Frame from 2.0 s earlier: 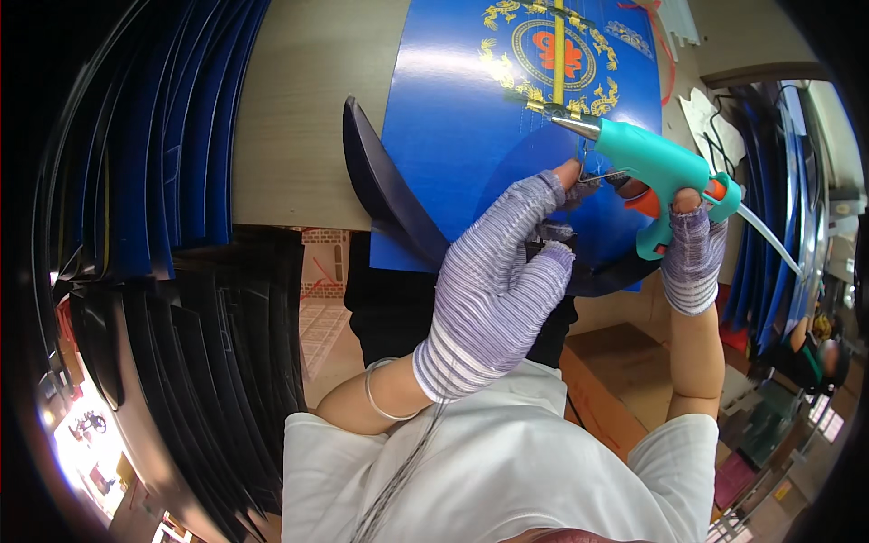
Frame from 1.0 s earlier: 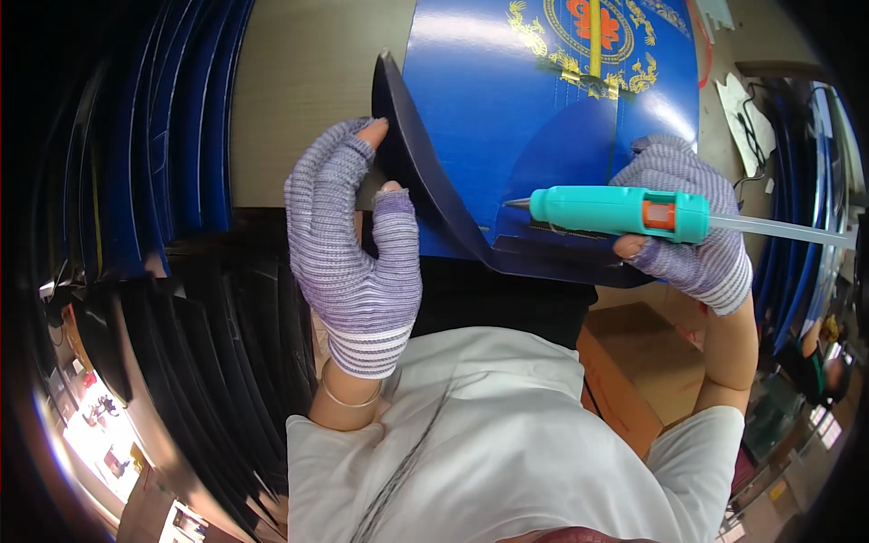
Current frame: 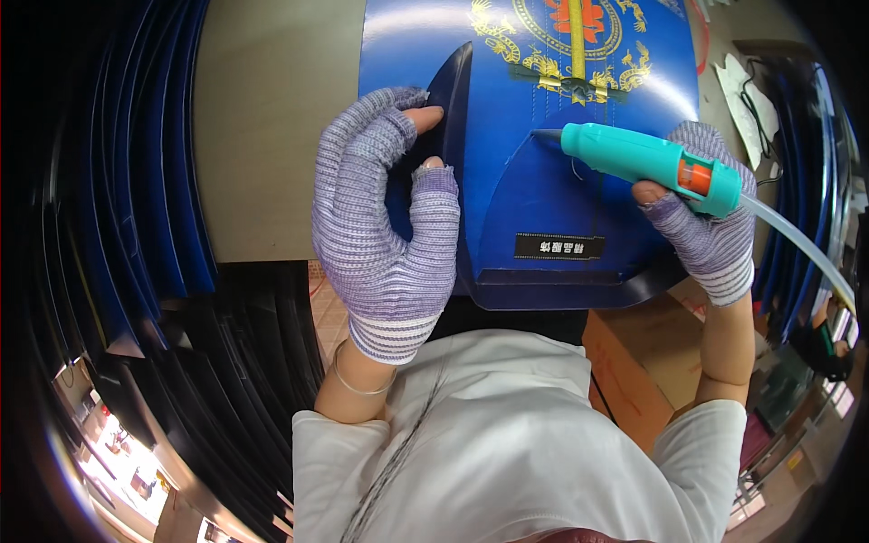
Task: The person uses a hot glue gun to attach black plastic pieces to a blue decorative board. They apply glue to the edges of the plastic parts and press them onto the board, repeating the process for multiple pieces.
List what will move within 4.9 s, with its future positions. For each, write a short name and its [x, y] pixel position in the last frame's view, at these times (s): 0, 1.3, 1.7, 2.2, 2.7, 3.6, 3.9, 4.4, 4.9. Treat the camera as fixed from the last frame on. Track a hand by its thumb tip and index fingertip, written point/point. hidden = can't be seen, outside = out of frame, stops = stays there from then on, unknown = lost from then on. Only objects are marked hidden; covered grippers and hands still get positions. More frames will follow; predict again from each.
teal hot glue gun: [649, 163] [662, 172] [640, 184] [689, 157] [684, 147] [689, 150] [702, 169] [710, 176] [712, 216]
left hand: [435, 160]/[430, 118] [475, 188]/[486, 131] [472, 198]/[485, 139] [475, 196]/[488, 140] [476, 193]/[506, 142] [470, 182]/[513, 138] [479, 184]/[512, 140] stops
right hand: [630, 194]/[647, 169] [605, 201]/[645, 189] [590, 214]/[626, 194] [635, 185]/[661, 165] [641, 171]/[665, 155] [639, 175]/[666, 156] [647, 187]/[678, 165] [660, 190]/[688, 173] [662, 231]/[696, 215]

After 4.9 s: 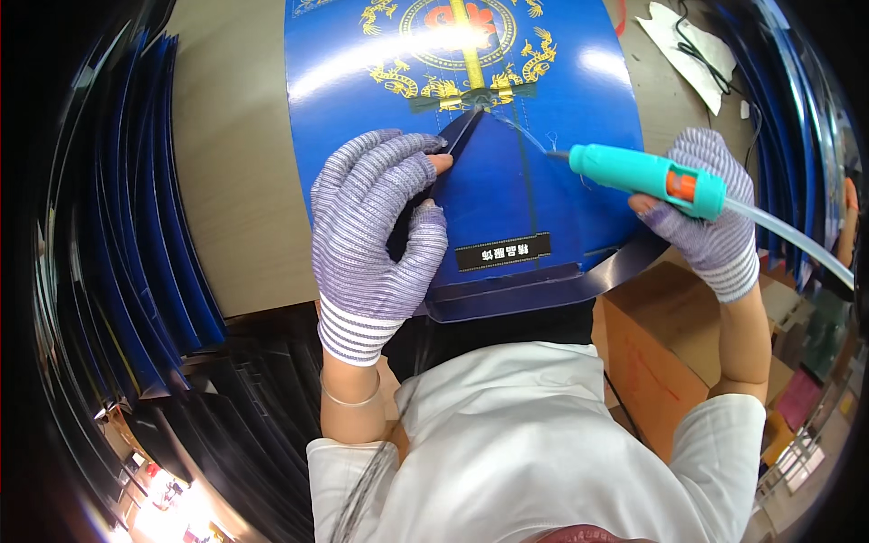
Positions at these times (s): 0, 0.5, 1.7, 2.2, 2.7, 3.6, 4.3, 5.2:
teal hot glue gun: [646, 176] [630, 157] [668, 254] [665, 244] [749, 110] [721, 75] stops
left hand: [421, 207]/[438, 162] [408, 206]/[435, 159] [416, 205]/[439, 163] [416, 203]/[438, 162] [404, 210]/[425, 164] [402, 205]/[424, 160] [415, 204]/[432, 162] [447, 182]/[466, 131]
right hand: [624, 209]/[659, 182] [614, 184]/[649, 159] [648, 283]/[681, 233] [648, 287]/[672, 224] [736, 118]/[730, 115] [623, 240]/[606, 221] [571, 199]/[558, 149] [520, 153]/[516, 125]

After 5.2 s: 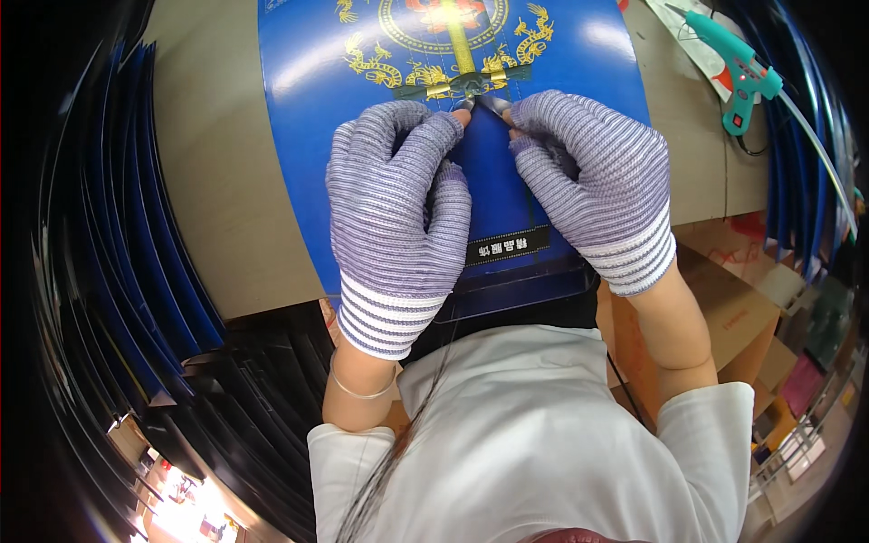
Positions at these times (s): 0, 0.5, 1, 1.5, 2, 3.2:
dark plastic collar strip: [511, 288] [510, 283] [509, 289] [506, 244] [512, 280] [477, 253]
left hand: [439, 172]/[456, 117] [442, 170]/[462, 115] [441, 169]/[460, 118] [442, 130]/[450, 91] [444, 185]/[461, 122] [335, 198]/[321, 200]
right hand: [517, 138]/[511, 108] [509, 124]/[501, 95] [501, 131]/[494, 111] [490, 90]/[481, 70] [515, 135]/[499, 105] [608, 189]/[619, 194]

